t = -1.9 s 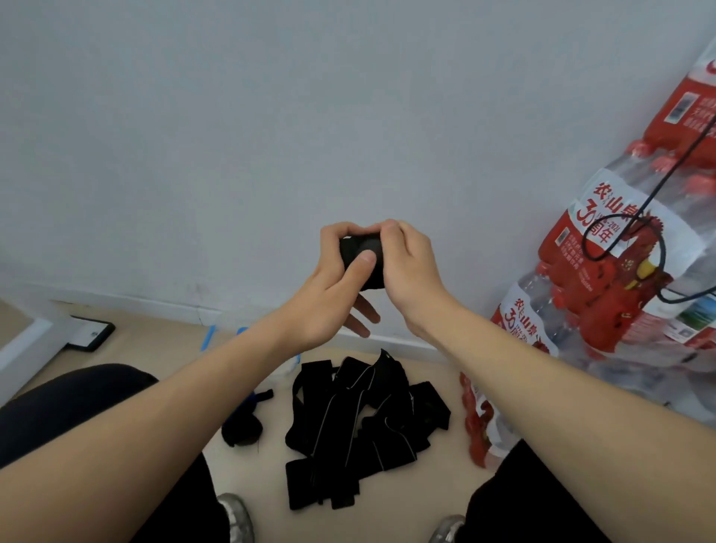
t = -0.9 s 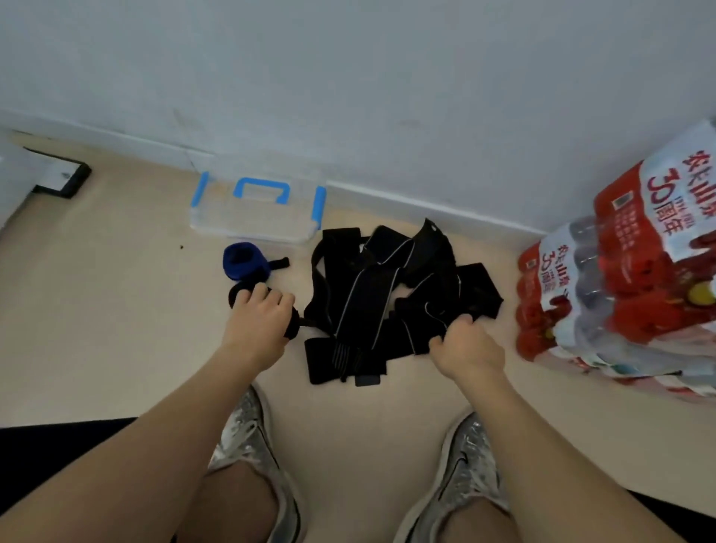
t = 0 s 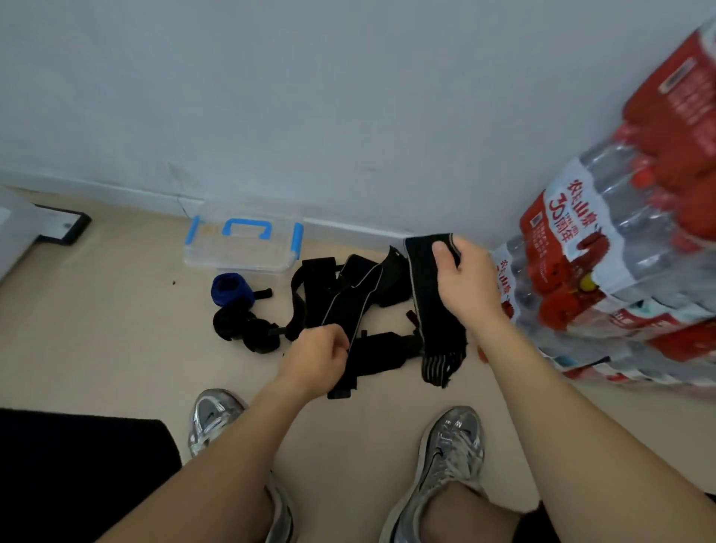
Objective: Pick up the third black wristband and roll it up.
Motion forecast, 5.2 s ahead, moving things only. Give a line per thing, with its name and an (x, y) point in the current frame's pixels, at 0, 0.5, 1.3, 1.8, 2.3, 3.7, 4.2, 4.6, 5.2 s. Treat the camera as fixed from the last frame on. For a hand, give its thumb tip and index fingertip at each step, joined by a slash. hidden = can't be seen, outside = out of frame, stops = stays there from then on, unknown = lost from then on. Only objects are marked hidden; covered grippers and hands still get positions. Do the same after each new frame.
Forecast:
black wristband with grey edging: (436, 302) (392, 331) (397, 372) (380, 368) (392, 367) (335, 408) (316, 430) (314, 428) (310, 449)
black wristband with grey edging: (349, 305) (349, 305) (349, 305) (349, 305) (349, 305) (349, 305) (346, 313) (348, 265) (409, 365)
left hand: (336, 345)/(347, 348) (396, 341)/(383, 326) (349, 365)/(343, 388) (330, 354)/(315, 378) (341, 362)/(324, 380) (238, 406)/(223, 386) (268, 409)/(264, 403) (269, 404)/(274, 395) (362, 396)/(346, 299)
right hand: (441, 244)/(437, 264) (400, 343)/(384, 324) (464, 318)/(439, 307) (443, 322)/(437, 307) (459, 319)/(457, 291) (447, 355)/(453, 388) (359, 346)/(376, 328) (381, 266)/(366, 260) (403, 275)/(418, 287)

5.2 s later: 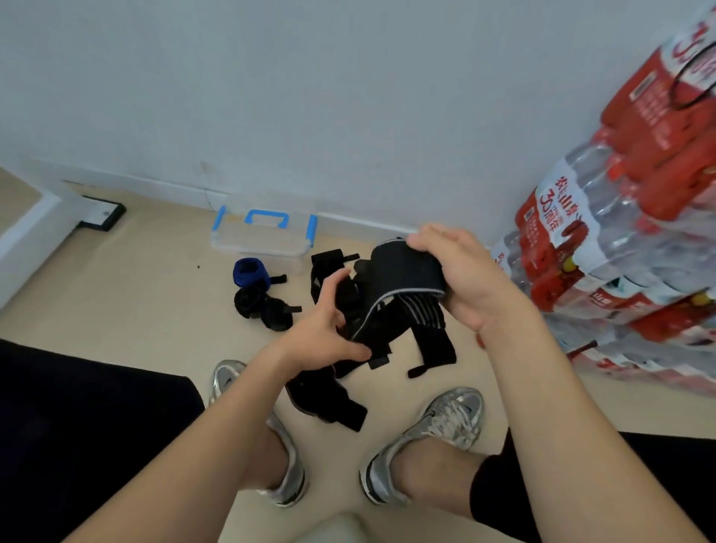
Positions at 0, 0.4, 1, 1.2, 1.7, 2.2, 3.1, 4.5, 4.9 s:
black wristband with grey edging: (321, 395) (324, 405) (305, 419) (319, 416) (337, 394) (294, 393) (354, 235) (333, 294) (324, 351)
black wristband with grey edging: (403, 274) (445, 313) (429, 400) (422, 397) (459, 411) (479, 349) (419, 269) (412, 290) (428, 304)
left hand: (367, 353)/(355, 273) (350, 349)/(355, 328) (356, 399)/(362, 363) (374, 393)/(379, 363) (321, 372)/(350, 354) (313, 358)/(322, 365) (376, 251)/(371, 198) (339, 257)/(383, 235) (344, 284)/(352, 291)
right hand: (404, 241)/(417, 250) (482, 269)/(500, 269) (437, 357)/(418, 356) (346, 331)/(357, 355) (406, 335)/(423, 348) (416, 307)/(410, 318) (393, 221)/(406, 215) (371, 241)/(358, 268) (382, 268)/(368, 283)

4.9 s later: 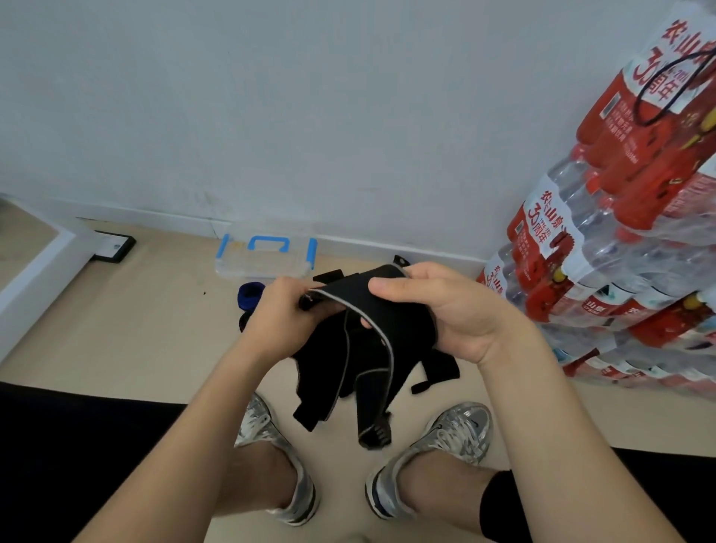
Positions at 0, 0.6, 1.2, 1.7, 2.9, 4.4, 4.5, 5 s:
black wristband with grey edging: (322, 369) (336, 455) (353, 455) (346, 460) (348, 461) (322, 463) (323, 467) (329, 454)
black wristband with grey edging: (392, 319) (393, 271) (361, 315) (353, 310) (365, 313) (356, 306) (352, 311) (360, 307)
left hand: (340, 303)/(347, 310) (356, 413)/(359, 422) (324, 262)/(335, 269) (359, 261)/(369, 267) (358, 278)/(368, 255) (349, 243)/(363, 250) (347, 252)/(359, 250) (352, 257)/(364, 250)
right hand: (370, 287)/(358, 302) (420, 233)/(419, 214) (364, 281)/(362, 284) (375, 255)/(388, 242) (377, 270)/(382, 254) (368, 252)/(368, 235) (365, 254)/(364, 240) (369, 261)/(367, 242)

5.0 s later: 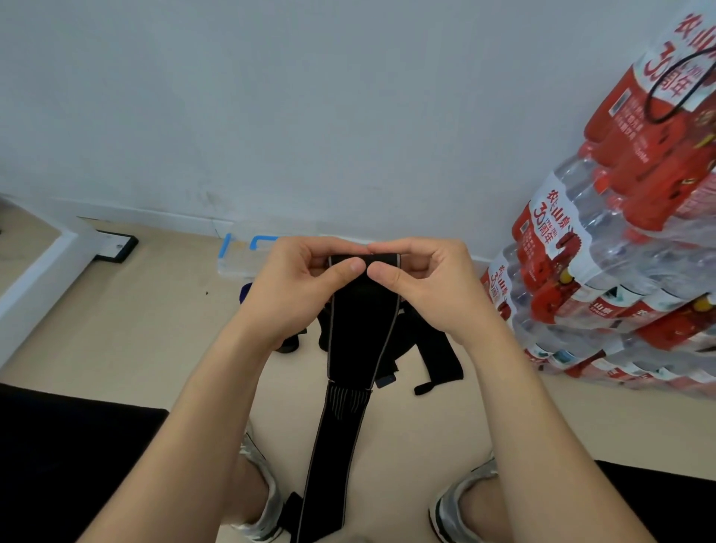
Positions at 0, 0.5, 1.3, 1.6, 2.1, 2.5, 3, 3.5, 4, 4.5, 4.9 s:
black wristband with grey edging: (331, 461) (329, 461) (337, 459) (327, 456) (332, 443) (320, 447) (309, 429) (320, 408) (347, 373) (375, 321) (365, 354)
black wristband with grey edging: (362, 311) (365, 307) (370, 309) (366, 307) (366, 301) (356, 300) (355, 290) (360, 273) (365, 249) (379, 235) (366, 228)
left hand: (354, 260)/(366, 253) (358, 252)/(368, 251) (352, 247)/(368, 270) (360, 255)/(366, 258) (350, 254)/(370, 251) (350, 255)/(359, 258) (344, 251)/(352, 251) (357, 253)/(362, 238) (359, 244)/(368, 223) (365, 225)/(377, 221) (358, 232)/(362, 219)
right hand: (371, 264)/(369, 245) (373, 262)/(373, 247) (372, 261)/(377, 262) (377, 248)/(373, 257) (377, 242)/(373, 256) (363, 247)/(363, 249) (372, 234)/(367, 261) (381, 227)/(375, 250) (376, 221)/(378, 228) (386, 222)/(385, 223) (378, 224)/(374, 219)

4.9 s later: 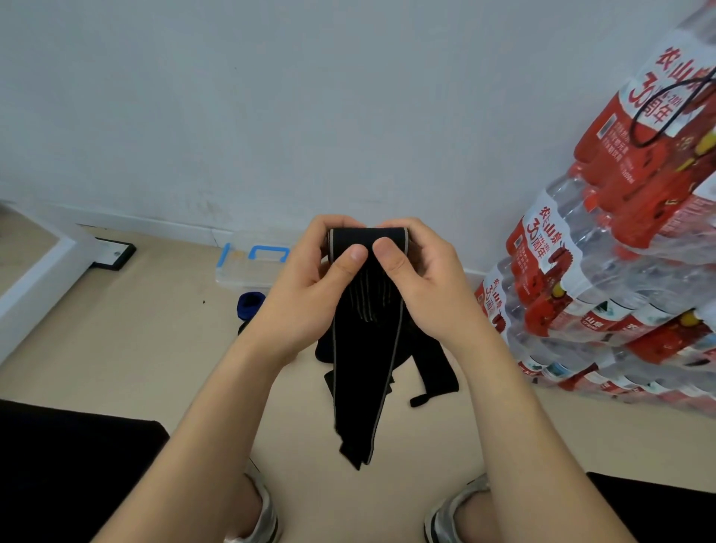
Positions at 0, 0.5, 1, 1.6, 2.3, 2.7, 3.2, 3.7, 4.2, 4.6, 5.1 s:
black wristband with grey edging: (365, 364) (356, 315) (371, 320) (359, 304) (363, 289) (363, 301) (364, 289) (356, 286) (381, 280) (382, 266) (373, 268)
left hand: (360, 245)/(363, 232) (356, 258)/(371, 253) (358, 248)/(368, 240) (360, 254)/(366, 252) (357, 276)/(352, 241) (344, 234)/(358, 260) (352, 252)/(359, 239) (320, 264)/(336, 255) (388, 294)/(384, 281) (379, 314)/(369, 252) (378, 316)/(344, 262)
right hand: (379, 237)/(374, 232) (372, 238)/(369, 232) (377, 247)/(374, 226) (381, 246)/(377, 250) (378, 239)/(360, 249) (374, 250)/(362, 247) (371, 238)/(368, 239) (392, 293)/(355, 263) (400, 253)/(396, 285) (401, 258)/(381, 267) (416, 239)/(410, 272)

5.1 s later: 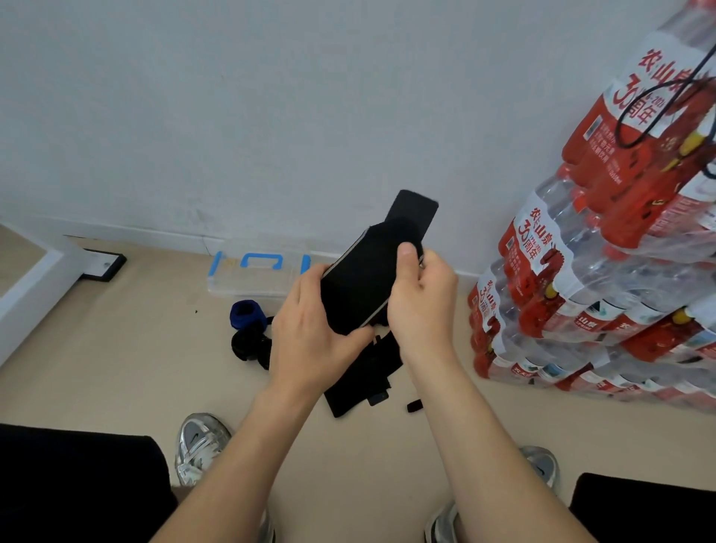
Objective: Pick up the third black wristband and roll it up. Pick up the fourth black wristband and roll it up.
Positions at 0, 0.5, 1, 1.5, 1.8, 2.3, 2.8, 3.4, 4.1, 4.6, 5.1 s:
black wristband with grey edging: (364, 274) (375, 307) (365, 283) (367, 281) (376, 303) (341, 349) (256, 363) (260, 373) stops
tangle of plain black wristbands: (376, 364) (376, 364) (376, 364) (376, 364) (376, 364) (376, 364) (376, 364) (345, 294) (384, 281) (417, 350) (434, 366)
left hand: (370, 324)/(334, 269) (385, 338)/(370, 273) (361, 282)/(352, 292) (359, 298)/(356, 255) (360, 277)/(361, 271) (339, 345)/(346, 338) (263, 376)/(249, 368) (344, 402)/(336, 382) (353, 372)/(384, 360) (353, 423)/(389, 418) (381, 373)/(380, 373)
right hand: (406, 244)/(401, 278) (369, 299)/(349, 301) (384, 269)/(374, 278) (368, 263)/(364, 267) (362, 287)/(385, 279) (350, 328)/(342, 336) (390, 399)/(388, 401) (362, 397)/(371, 395) (388, 349)/(387, 374) (409, 366)/(402, 347) (390, 388)/(372, 378)

